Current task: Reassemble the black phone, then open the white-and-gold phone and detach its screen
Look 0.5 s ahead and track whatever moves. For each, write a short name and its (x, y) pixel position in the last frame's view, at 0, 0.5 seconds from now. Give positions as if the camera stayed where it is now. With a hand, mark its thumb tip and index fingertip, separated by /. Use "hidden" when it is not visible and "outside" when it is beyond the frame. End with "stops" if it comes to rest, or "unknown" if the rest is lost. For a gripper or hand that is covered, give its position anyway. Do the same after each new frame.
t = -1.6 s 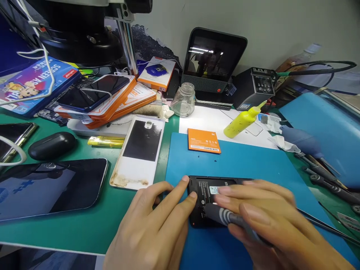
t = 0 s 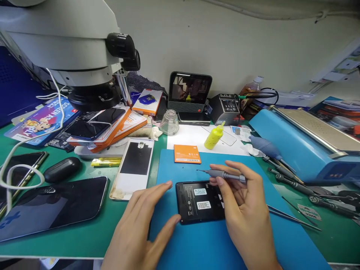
grey precision screwdriver: (224, 175) (217, 199)
left hand: (169, 209)/(170, 183) (179, 225)/(181, 198)
right hand: (218, 175)/(222, 161) (222, 197)/(227, 169)

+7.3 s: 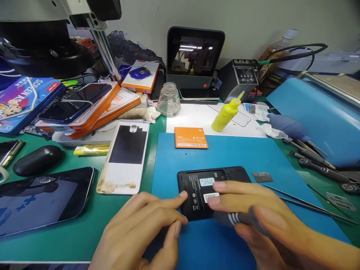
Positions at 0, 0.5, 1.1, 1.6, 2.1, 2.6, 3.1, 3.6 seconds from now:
grey precision screwdriver: hidden (242, 218) (244, 227) (237, 227) (236, 221) (246, 216) (250, 211) (233, 208)

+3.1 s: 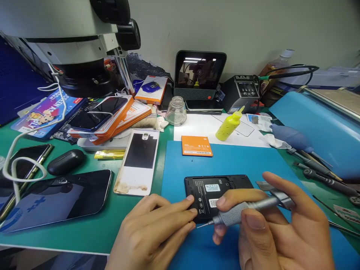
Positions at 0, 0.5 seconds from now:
grey precision screwdriver: (247, 210) (234, 208)
right hand: (243, 197)/(260, 170) (225, 202)/(243, 176)

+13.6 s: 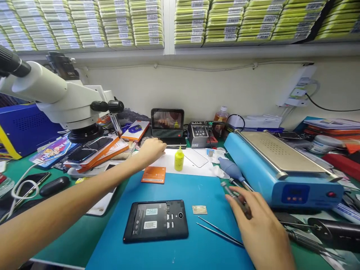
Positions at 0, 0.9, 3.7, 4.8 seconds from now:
grey precision screwdriver: (237, 200) (227, 196) stops
orange phone battery: (154, 175) (154, 175) (145, 220) (146, 216)
metal tweezers: (220, 232) (232, 221) (237, 224) (237, 224)
left hand: (167, 153)/(167, 145) (128, 233)/(140, 193) (138, 233)/(151, 204) (126, 239)/(141, 210)
right hand: (229, 193)/(230, 189) (232, 224)/(223, 209) (186, 231)/(187, 212) (180, 230)/(183, 207)

